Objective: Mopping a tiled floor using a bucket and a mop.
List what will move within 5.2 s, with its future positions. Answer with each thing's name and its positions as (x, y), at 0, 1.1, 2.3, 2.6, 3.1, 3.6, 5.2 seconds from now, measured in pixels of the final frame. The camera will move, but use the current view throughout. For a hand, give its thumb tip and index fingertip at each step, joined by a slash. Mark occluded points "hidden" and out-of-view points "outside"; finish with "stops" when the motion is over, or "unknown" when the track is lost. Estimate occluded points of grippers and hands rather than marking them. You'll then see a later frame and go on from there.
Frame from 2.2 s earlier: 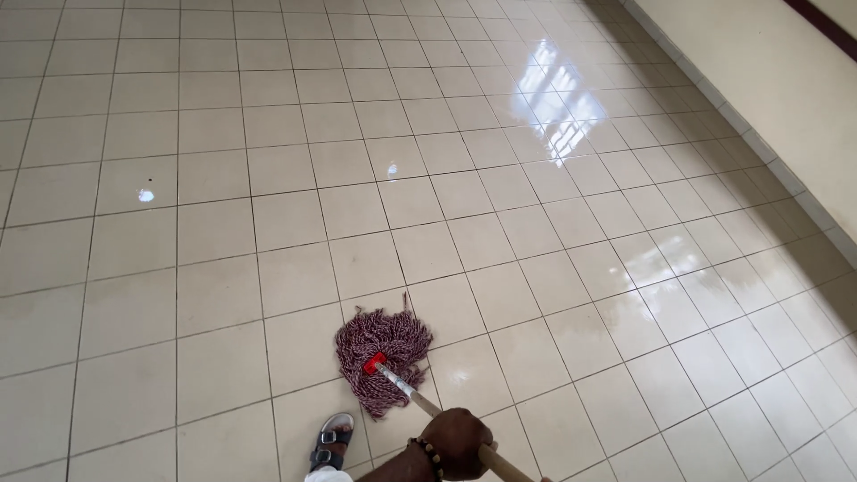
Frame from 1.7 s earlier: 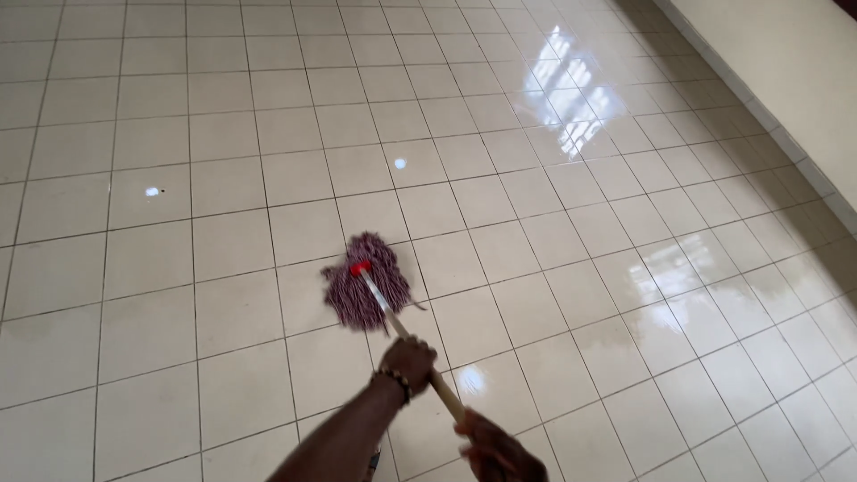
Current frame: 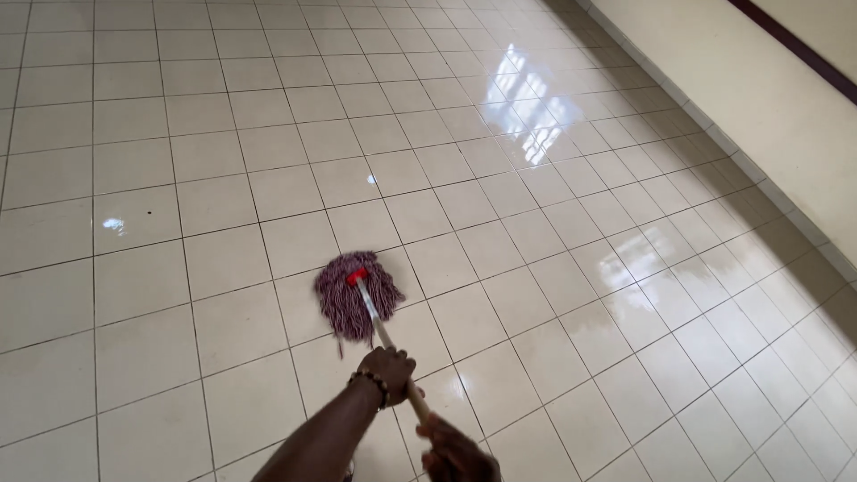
purple string mop with wooden handle: (358, 278) outside (192, 309) (164, 418) outside (75, 454) outside
left hand: (422, 393)/(404, 377) outside (266, 457)/(257, 422) outside outside outside outside

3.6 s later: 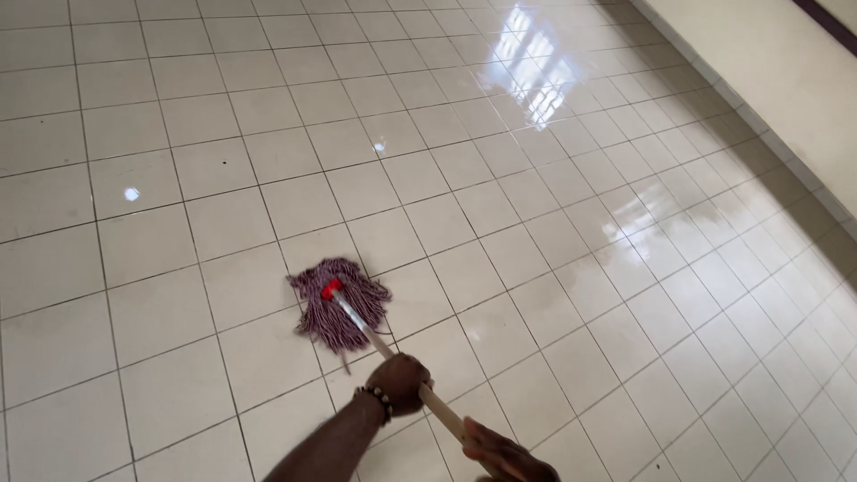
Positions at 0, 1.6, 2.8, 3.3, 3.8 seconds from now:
purple string mop with wooden handle: (332, 289) (272, 433) (175, 391) outside (111, 378)
left hand: (429, 385)/(419, 394) outside outside outside (232, 469)/(220, 479)
right hand: outside/(480, 473) outside outside unknown

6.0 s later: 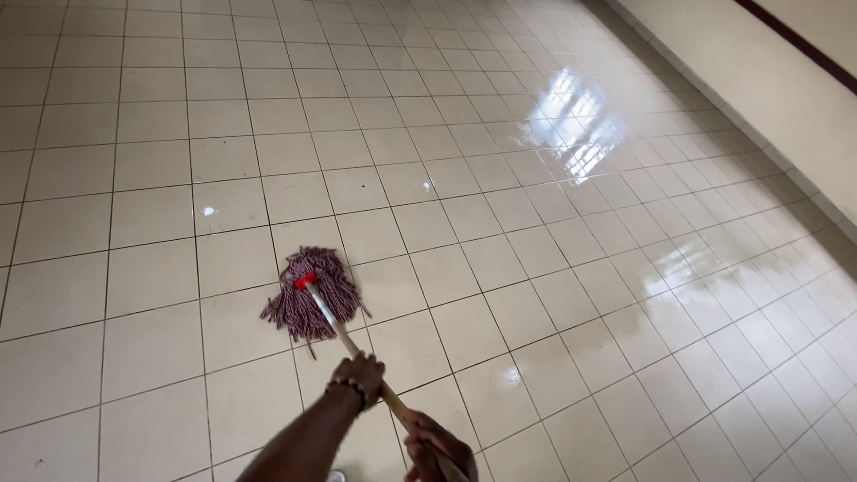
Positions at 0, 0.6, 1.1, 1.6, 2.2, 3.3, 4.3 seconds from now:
purple string mop with wooden handle: (307, 283) (283, 359) outside (216, 409) (126, 308) outside outside
left hand: (380, 396)/(376, 378) outside outside outside (220, 438)/(218, 418) outside outside
right hand: (416, 445)/(412, 437) outside unknown

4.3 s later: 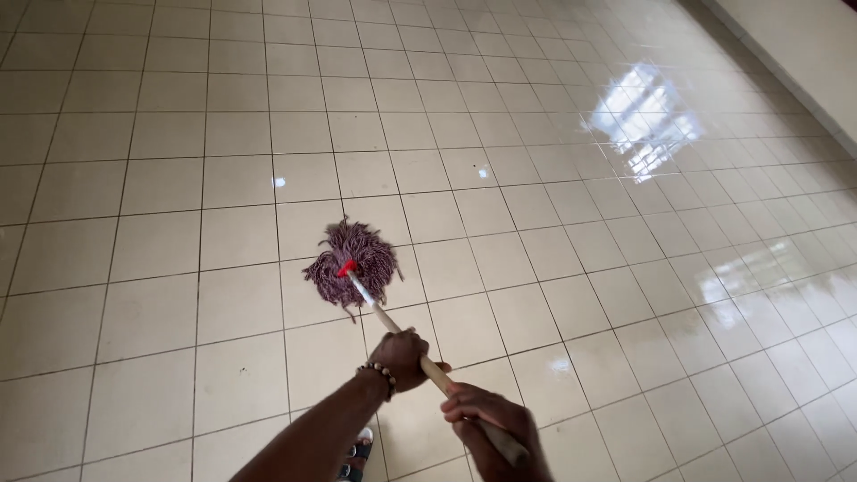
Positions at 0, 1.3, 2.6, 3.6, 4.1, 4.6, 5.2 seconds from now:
purple string mop with wooden handle: (348, 269) (328, 235) (195, 437) (154, 229) (60, 410) outside outside
left hand: (448, 370)/(416, 369) (393, 325)/(379, 327) (369, 470)/(345, 481) (254, 346)/(238, 342) outside outside (159, 336)/(147, 344)
right hand: (461, 420)/(456, 419) (370, 372)/(357, 360) outside (181, 404)/(193, 416) outside outside outside

